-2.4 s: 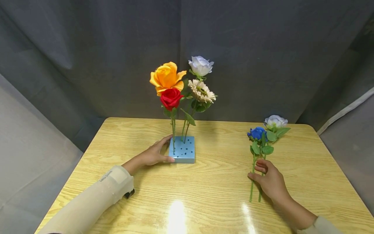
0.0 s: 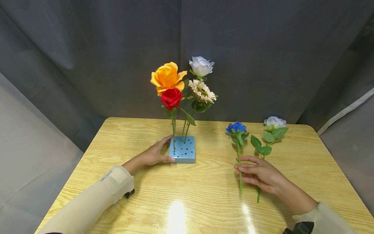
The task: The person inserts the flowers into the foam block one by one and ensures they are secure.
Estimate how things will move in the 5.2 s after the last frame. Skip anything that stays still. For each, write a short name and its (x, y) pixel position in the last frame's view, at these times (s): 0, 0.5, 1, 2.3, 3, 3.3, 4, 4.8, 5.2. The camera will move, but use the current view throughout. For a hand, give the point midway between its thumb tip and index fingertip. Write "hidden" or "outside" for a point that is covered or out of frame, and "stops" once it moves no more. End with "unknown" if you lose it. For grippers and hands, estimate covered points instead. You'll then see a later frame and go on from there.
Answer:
blue artificial rose: (238, 142) (239, 129) (234, 120) (216, 111) (211, 108) (205, 110) (200, 113) (191, 116) (191, 116)
right hand: (242, 161) (235, 157) (228, 153) (207, 142) (200, 138) (196, 138) (193, 140) (190, 143) (190, 143)

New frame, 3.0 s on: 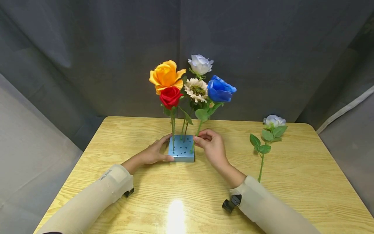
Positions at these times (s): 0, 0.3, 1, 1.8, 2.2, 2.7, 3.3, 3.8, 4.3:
blue artificial rose: (210, 107) (205, 109) (200, 112) (190, 115) (190, 115) (190, 117) (190, 120) stops
right hand: (200, 137) (195, 137) (192, 139) (189, 142) (189, 141) (188, 144) (188, 147) (189, 147) (192, 146)

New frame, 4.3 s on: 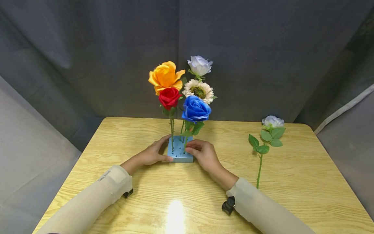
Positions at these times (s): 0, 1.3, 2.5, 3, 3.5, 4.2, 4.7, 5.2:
right hand: (191, 146) (227, 151) (262, 159) (263, 163) stops

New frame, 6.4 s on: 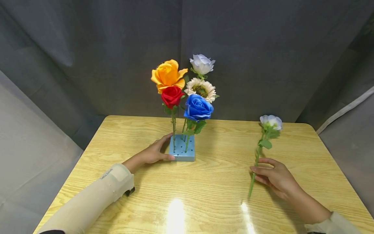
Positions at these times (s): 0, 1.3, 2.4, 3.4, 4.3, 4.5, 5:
white artificial rose with leafy stem: (264, 139) (250, 110) (221, 85) (206, 84) (204, 87) stops
right hand: (258, 162) (239, 153) (207, 133) (201, 130) (200, 136) stops

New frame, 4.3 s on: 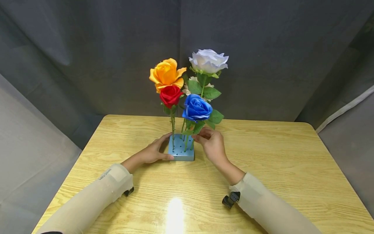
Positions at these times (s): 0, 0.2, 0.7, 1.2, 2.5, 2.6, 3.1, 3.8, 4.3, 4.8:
right hand: (199, 136) (199, 136) (198, 135) (197, 135) (195, 139) (195, 140) (194, 142) stops

